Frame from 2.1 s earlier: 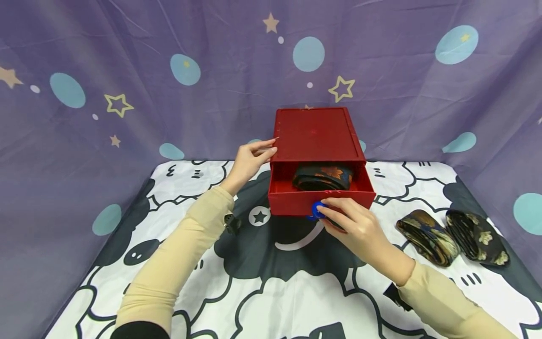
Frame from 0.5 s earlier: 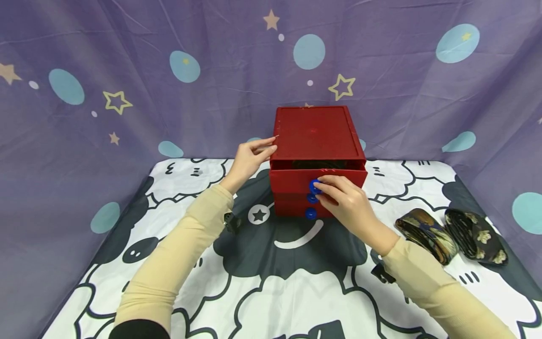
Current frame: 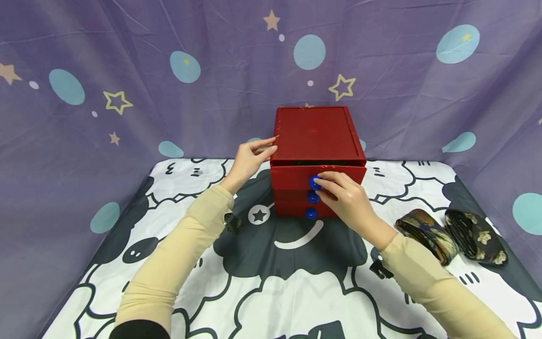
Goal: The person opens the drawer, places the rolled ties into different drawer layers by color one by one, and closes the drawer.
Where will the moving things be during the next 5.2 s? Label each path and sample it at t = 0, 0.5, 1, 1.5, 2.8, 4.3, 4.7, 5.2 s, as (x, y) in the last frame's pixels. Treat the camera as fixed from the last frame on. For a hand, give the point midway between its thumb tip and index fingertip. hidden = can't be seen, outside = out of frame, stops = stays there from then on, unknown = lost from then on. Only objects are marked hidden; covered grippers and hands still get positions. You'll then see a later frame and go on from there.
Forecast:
right hand: (310, 188) (310, 185) (309, 182) (309, 181) (317, 194) (309, 199) stops

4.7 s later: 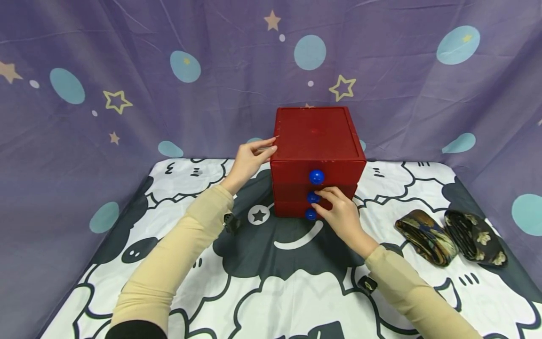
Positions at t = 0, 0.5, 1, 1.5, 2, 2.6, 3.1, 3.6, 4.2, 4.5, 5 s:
red drawer with blue knob: (313, 195) (313, 195) (314, 195) (314, 196) (315, 200) (314, 203) (315, 206) (315, 208) (316, 212) (316, 214) (316, 217)
right hand: (308, 199) (306, 198) (306, 199) (305, 202) (305, 206) (306, 212) (306, 217) (306, 221) (306, 227) (307, 230) (309, 235)

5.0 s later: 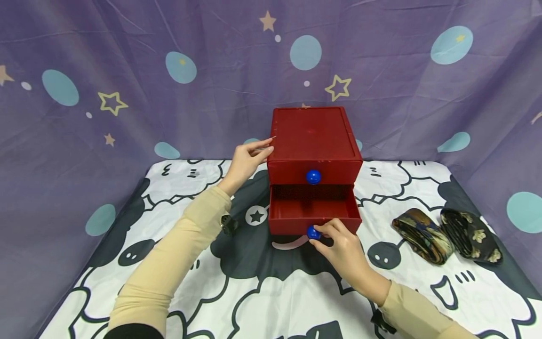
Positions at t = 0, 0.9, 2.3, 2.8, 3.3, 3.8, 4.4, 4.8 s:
right hand: (306, 235) (306, 244) (305, 250) (306, 250) (312, 254) (329, 256) (355, 257) (368, 256)

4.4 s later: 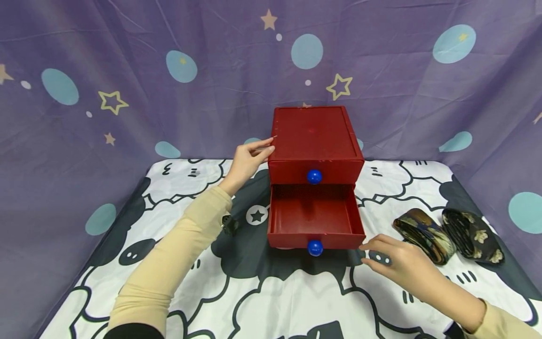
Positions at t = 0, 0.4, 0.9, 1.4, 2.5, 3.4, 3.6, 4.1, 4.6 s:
right hand: (356, 258) (370, 256) (385, 239) (400, 224) (418, 214) (418, 219) (418, 220) (416, 223) (414, 223)

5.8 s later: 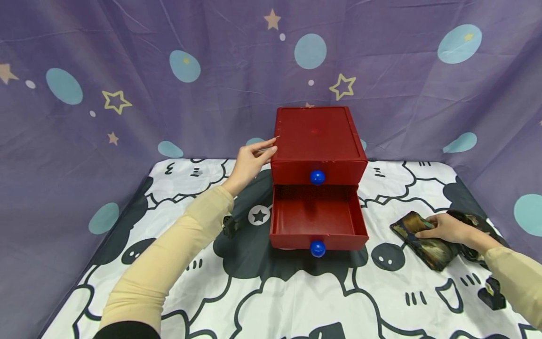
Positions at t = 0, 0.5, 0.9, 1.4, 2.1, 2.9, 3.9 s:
rolled green, brown and blue patterned tie: (424, 240) (423, 239) (421, 236) (418, 230) (414, 222) (405, 217) (381, 214)
right hand: (412, 235) (411, 230) (407, 226) (407, 217) (400, 211) (390, 202) (363, 203)

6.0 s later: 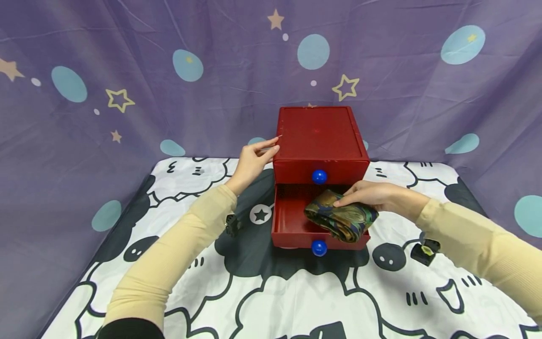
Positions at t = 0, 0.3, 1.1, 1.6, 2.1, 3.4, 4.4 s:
rolled green, brown and blue patterned tie: (341, 215) (337, 210) (329, 209) (324, 209) stops
right hand: (329, 208) (326, 203) (323, 199) (320, 201) (320, 203) (326, 200) (326, 209)

